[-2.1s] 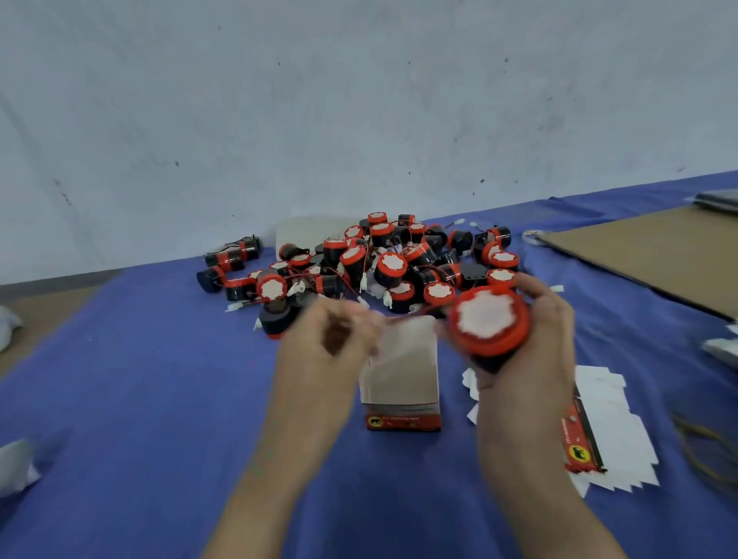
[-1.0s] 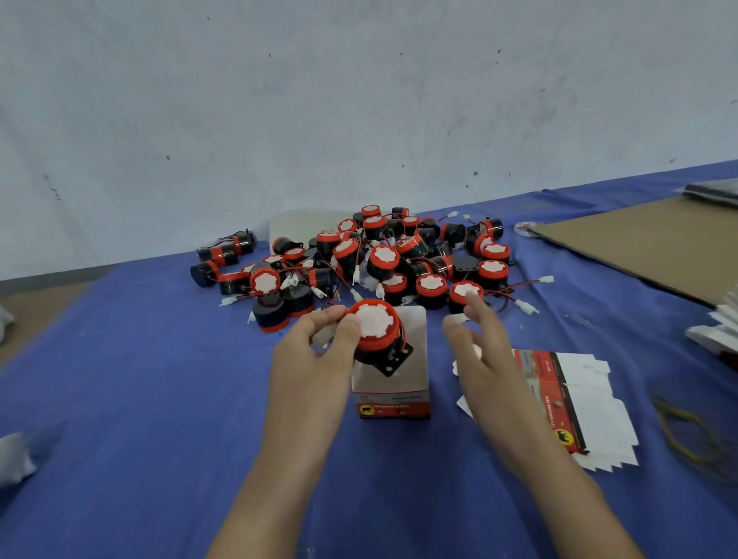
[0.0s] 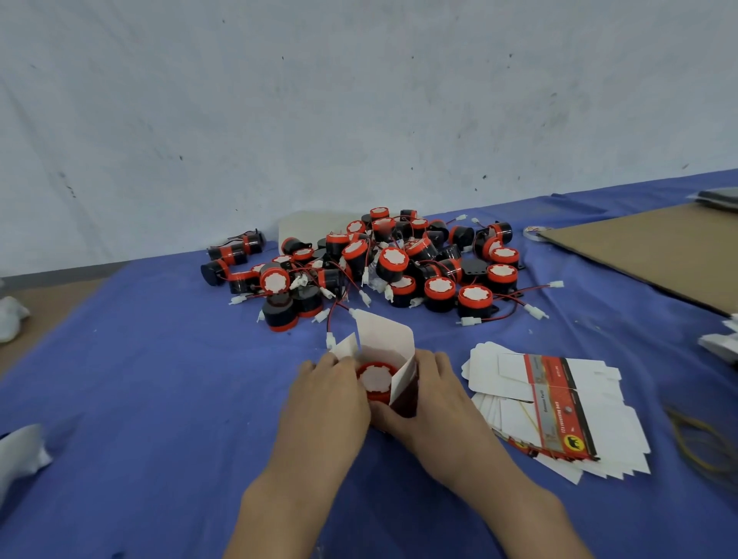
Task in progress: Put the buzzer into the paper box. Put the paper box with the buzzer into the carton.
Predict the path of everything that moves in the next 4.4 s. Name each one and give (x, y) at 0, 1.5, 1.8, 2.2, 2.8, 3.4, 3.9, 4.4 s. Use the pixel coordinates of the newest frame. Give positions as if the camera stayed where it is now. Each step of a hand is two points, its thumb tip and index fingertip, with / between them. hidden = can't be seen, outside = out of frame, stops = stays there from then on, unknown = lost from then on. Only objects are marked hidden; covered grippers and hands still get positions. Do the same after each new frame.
red paper box: (387, 388) (373, 386) (370, 392) (363, 399) (374, 406) (369, 405) (380, 411) (384, 413)
left hand: (341, 374)/(353, 374) (339, 350)/(353, 323) (346, 357)/(363, 323) (328, 359)/(335, 351) (363, 364)/(369, 346) (383, 408)/(387, 377) (385, 394)/(388, 382) (372, 422)/(392, 402)
right hand: (361, 399)/(394, 362) (384, 393)/(391, 333) (389, 389)/(402, 328) (398, 372)/(387, 338) (395, 374)/(382, 372) (395, 410)/(382, 371) (404, 401)/(383, 387) (411, 423)/(389, 381)

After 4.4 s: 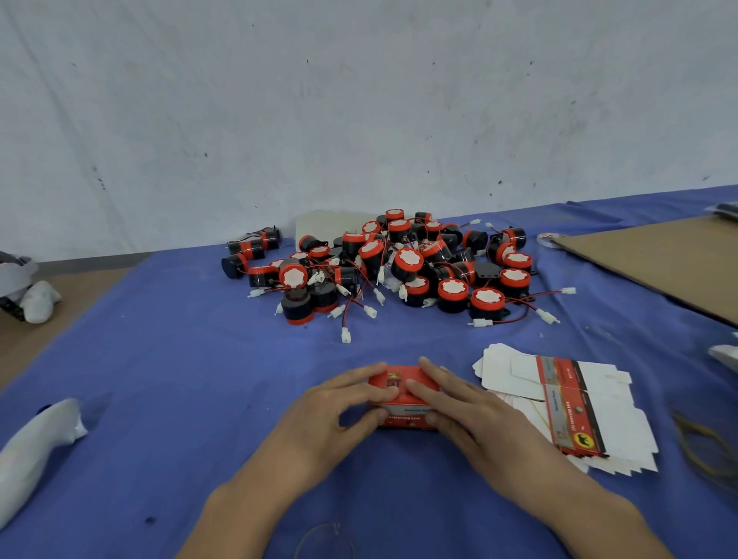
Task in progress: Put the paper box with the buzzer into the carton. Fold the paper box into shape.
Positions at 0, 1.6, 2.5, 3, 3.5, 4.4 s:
red paper box: (568, 405) (568, 405) (511, 373) (567, 370) (547, 362) (466, 359)
left hand: (386, 412)/(407, 393) (521, 279)/(524, 269) (371, 360)/(382, 358) (472, 358)/(473, 346) (529, 348)/(505, 319) (495, 356)/(501, 328)
right hand: (424, 414)/(405, 374) (518, 341)/(512, 317) (492, 411)/(456, 364) (553, 378)/(590, 361) (568, 373)/(574, 359) (493, 307)/(444, 323)

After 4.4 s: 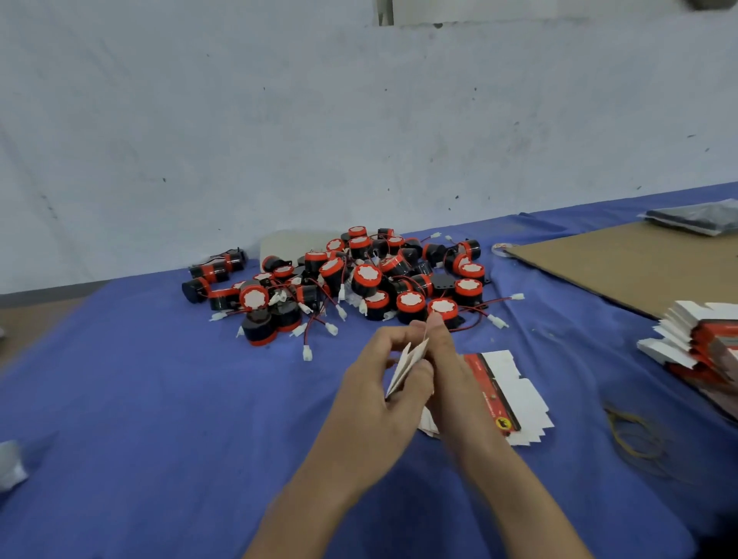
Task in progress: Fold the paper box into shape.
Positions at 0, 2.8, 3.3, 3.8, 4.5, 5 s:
red paper box: (408, 368) (375, 357) (332, 352) (344, 359) (363, 366) (357, 364)
left hand: (426, 363)/(433, 337) (338, 311)/(372, 314) (325, 295)/(336, 285) (336, 310)/(351, 294) (356, 322)/(375, 322) (369, 364)/(379, 320)

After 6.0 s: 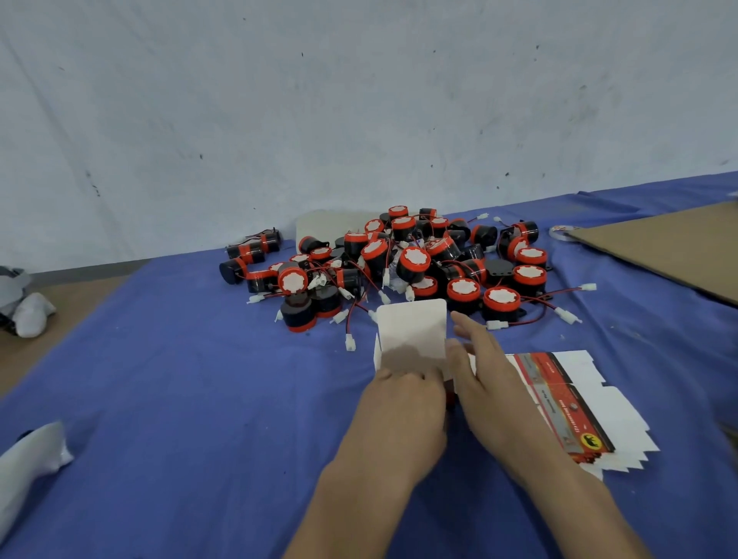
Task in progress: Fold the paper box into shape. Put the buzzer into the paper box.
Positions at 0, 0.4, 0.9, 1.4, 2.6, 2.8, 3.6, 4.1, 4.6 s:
red paper box: (415, 367) (438, 365) (424, 386) stops
red and black buzzer: (348, 278) (348, 278) (348, 278) (351, 308) (568, 340) (531, 298) (441, 306) (425, 313) (440, 320)
left hand: (436, 386)/(441, 381) (432, 374)/(452, 371) (370, 353)/(368, 343) (301, 240)/(303, 236) (562, 379)/(537, 376) (557, 323)/(534, 328) (414, 296)/(422, 341) (400, 298)/(405, 304) (401, 271)/(415, 282)
right hand: (450, 341)/(449, 309) (444, 340)/(436, 316) (467, 333)/(485, 290) (485, 311)/(494, 268) (578, 316)/(552, 307) (566, 288)/(539, 282) (435, 336)/(460, 280) (437, 336)/(444, 294) (429, 345)/(441, 283)

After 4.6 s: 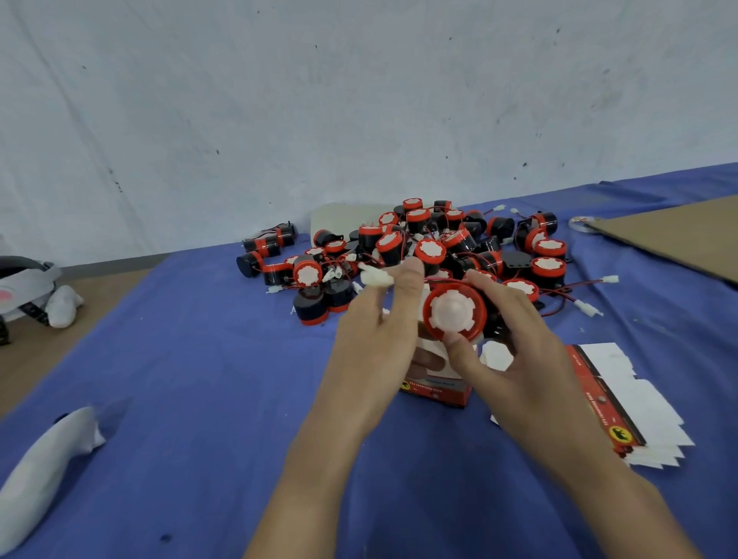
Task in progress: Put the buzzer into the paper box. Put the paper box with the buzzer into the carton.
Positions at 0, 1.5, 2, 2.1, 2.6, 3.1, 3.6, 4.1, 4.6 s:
red paper box: (439, 379) (444, 377) (457, 381) (460, 384) (456, 383) (455, 382) (447, 384) stops
red and black buzzer: (457, 311) (433, 340) (451, 359) (458, 360) (453, 364) (451, 365) (447, 365) hidden hidden
left hand: (418, 261)/(432, 273) (423, 317)/(412, 328) (435, 362)/(430, 356) (434, 358)/(428, 354) (412, 365)/(431, 353) (422, 355)/(417, 373) (396, 323)/(410, 321) (425, 353)/(430, 338) (445, 389)/(445, 358)
right hand: (446, 336)/(459, 274) (432, 382)/(445, 311) (453, 349)/(461, 326) (459, 353)/(471, 338) (459, 356)/(472, 342) (458, 356)/(471, 339) (453, 344)/(477, 302) (457, 355)/(453, 335) (445, 386)/(436, 355)

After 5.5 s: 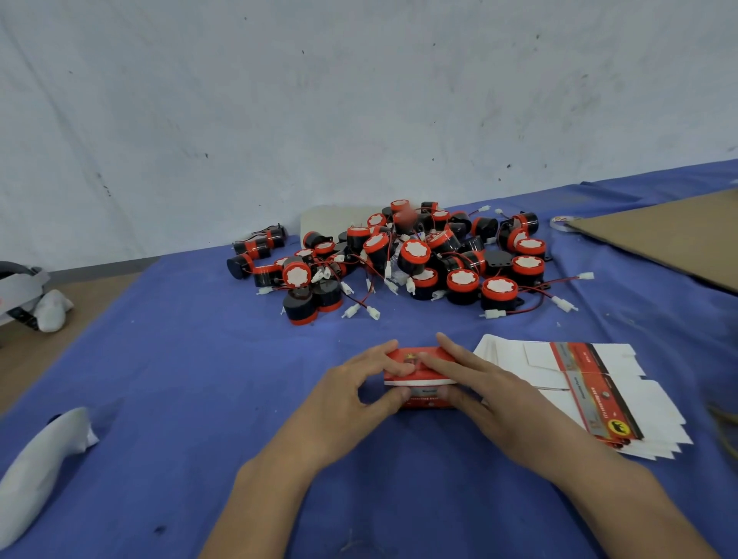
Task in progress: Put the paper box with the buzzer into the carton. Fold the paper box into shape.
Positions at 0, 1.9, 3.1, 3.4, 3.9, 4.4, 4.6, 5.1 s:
red paper box: (592, 390) (592, 390) (523, 293) (519, 308) (451, 344) (445, 347) (443, 345) (431, 353)
left hand: (407, 389)/(417, 369) (645, 283)/(665, 262) (474, 294)/(480, 294) (479, 332)/(487, 322) (490, 339)/(526, 299) (459, 329)/(472, 277) (451, 329)/(452, 265) (430, 317)/(382, 269)
right hand: (436, 390)/(413, 359) (609, 329)/(583, 304) (594, 281)/(621, 256) (581, 276)/(614, 268) (480, 294)/(488, 275) (467, 296)/(474, 264) (463, 295)/(468, 264) (451, 299)/(410, 301)

